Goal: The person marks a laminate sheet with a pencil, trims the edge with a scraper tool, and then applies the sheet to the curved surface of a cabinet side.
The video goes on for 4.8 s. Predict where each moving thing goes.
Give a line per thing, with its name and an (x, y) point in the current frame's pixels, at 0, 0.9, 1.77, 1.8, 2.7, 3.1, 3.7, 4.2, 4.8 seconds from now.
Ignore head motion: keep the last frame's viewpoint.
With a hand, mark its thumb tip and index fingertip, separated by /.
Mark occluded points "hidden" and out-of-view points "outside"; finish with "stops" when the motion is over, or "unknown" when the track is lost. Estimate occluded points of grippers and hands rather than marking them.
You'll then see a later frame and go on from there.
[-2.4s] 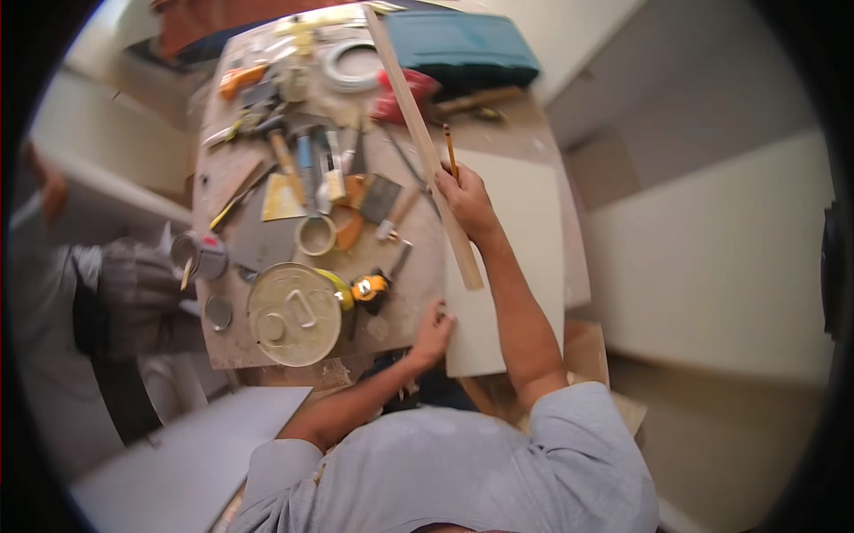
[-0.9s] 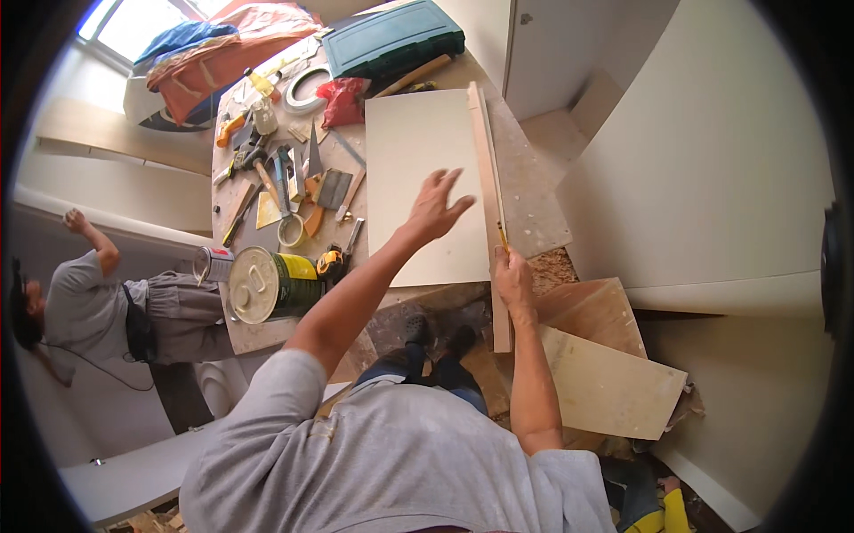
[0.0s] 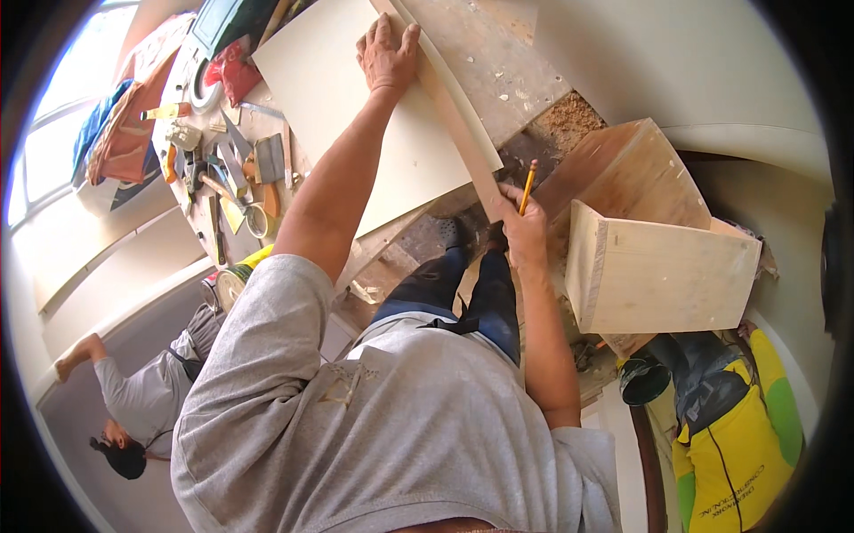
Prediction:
long wooden strip: (442, 96) (442, 78) (432, 59) (432, 59) (432, 65) (433, 68) (436, 73) (431, 62) (431, 61)
yellow pencil: (528, 187) (521, 162) (524, 171) stops
right hand: (496, 191)/(495, 185) (497, 168)/(496, 167) (500, 173)/(497, 171) (500, 173)/(497, 171) (500, 180)/(500, 176) (499, 173)/(497, 171) stops

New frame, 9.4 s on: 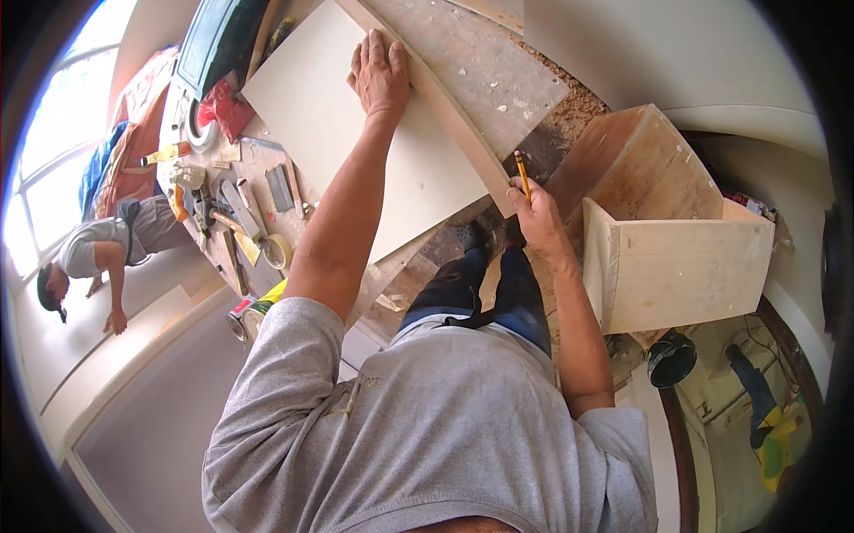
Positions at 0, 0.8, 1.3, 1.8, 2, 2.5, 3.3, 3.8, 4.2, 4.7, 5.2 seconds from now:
long wooden strip: (428, 89) (417, 77) (417, 79) (419, 75) (419, 75) (412, 76) (412, 79) (409, 74) (435, 45) (407, 12) (450, 64)
yellow pencil: (523, 176) (521, 178) (522, 177) (524, 171) (554, 136) outside (428, 50) (561, 201) (502, 65) (271, 196) (271, 217)
left hand: (399, 41)/(372, 29) (398, 48)/(370, 35) (398, 48)/(373, 36) (415, 83)/(379, 31) (417, 86)/(374, 28) (418, 94)/(372, 36) (413, 91)/(368, 34) (411, 80)/(376, 31) (446, 71)/(403, 17) (425, 21)/(404, 11) (420, 32)/(388, 20)
right hand: (510, 187)/(510, 185) (506, 184)/(506, 180) (504, 183)/(503, 178) (503, 179)/(503, 177) (531, 132)/(531, 131) outside (412, 43)/(413, 43) (541, 201)/(540, 194) (452, 96)/(445, 72) (251, 201)/(251, 206) (267, 80)/(277, 73)

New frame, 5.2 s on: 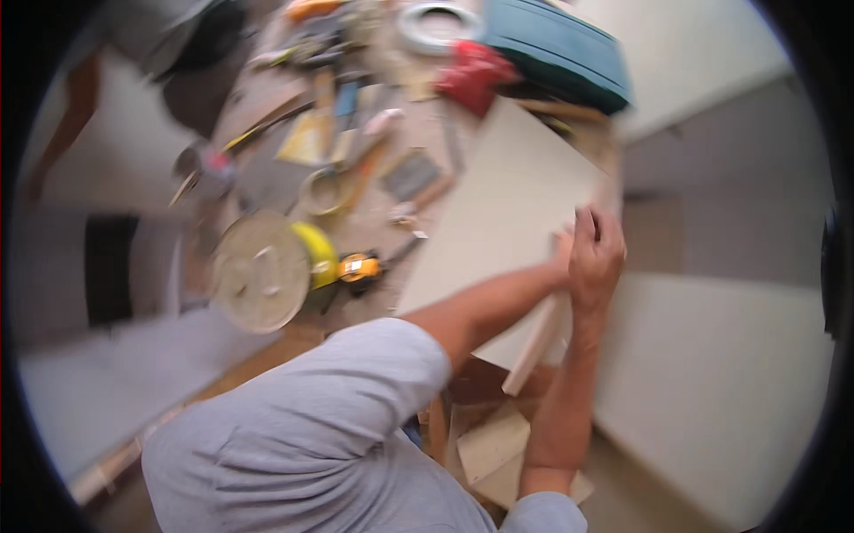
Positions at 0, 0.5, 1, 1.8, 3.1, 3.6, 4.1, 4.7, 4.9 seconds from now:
long wooden strip: (563, 286) (564, 276) (564, 271) stops
cream laminate sheet: (504, 224) (504, 224) (504, 224) (504, 224) (504, 224) (504, 224) (504, 224) (515, 243) (524, 238)
wooden-handled hammer and metal scraper: (560, 112) (560, 112) (560, 112) (575, 116) outside (505, 17) (543, 26) (544, 37) (544, 37)
left hand: (582, 256)/(584, 223) (558, 285)/(588, 226) (586, 232)/(589, 196) (553, 116)/(563, 104) outside (513, 3)/(499, 5) (555, 52)/(551, 27) (445, 346)/(493, 318) (454, 325)/(497, 306)
right hand: (587, 211)/(583, 208) (531, 349)/(531, 350) (522, 349)/(523, 351) (521, 363)/(525, 362) (520, 363)/(525, 361) (521, 370)/(526, 367) (523, 362)/(527, 360) (525, 348)/(526, 346) (533, 338)/(533, 337)

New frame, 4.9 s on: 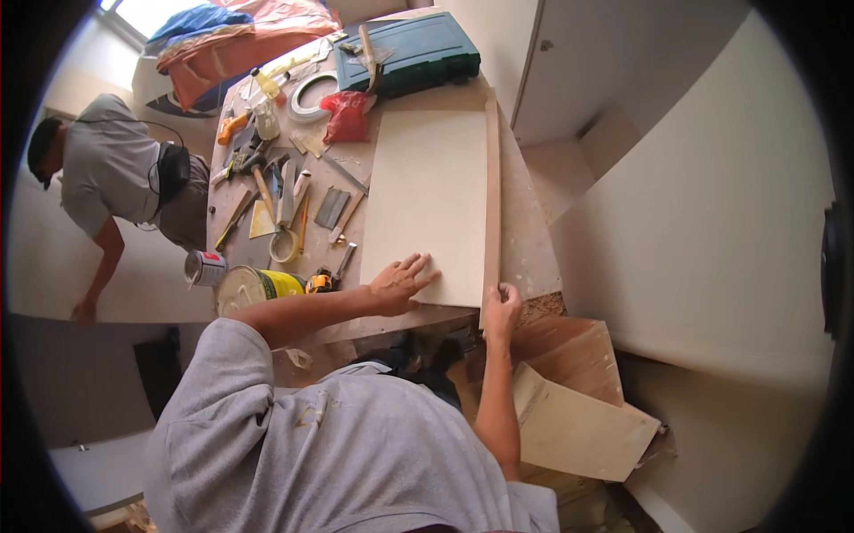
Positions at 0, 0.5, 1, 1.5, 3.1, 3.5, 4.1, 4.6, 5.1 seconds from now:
long wooden strip: (492, 211) (494, 183) (492, 186) (486, 184) (489, 185) (486, 207) (485, 215) (486, 215) (490, 197)
cream laminate sheet: (428, 207) (432, 185) (432, 185) hidden (426, 191) stops
left hand: (414, 304)/(441, 271) (480, 229)/(462, 187) (505, 182)/(484, 164) unknown
right hand: (493, 285)/(497, 285) (485, 262)/(492, 261) (472, 282)/(488, 283) (469, 283)/(489, 278) (471, 275)/(488, 273) (468, 288)/(491, 282) (469, 299)/(491, 295) stops

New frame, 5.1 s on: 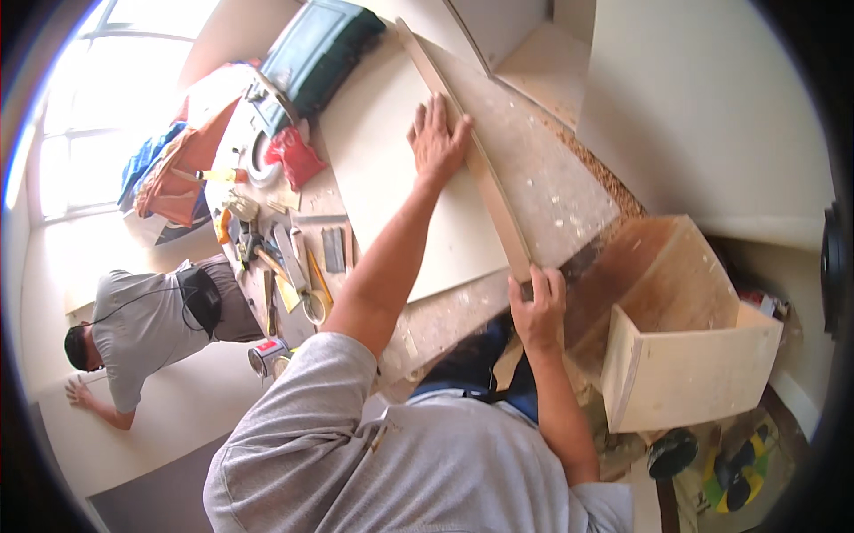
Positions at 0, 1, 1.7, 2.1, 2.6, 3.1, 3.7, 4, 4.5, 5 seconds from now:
long wooden strip: (474, 149) hidden (472, 143) (471, 147) (448, 145) stops

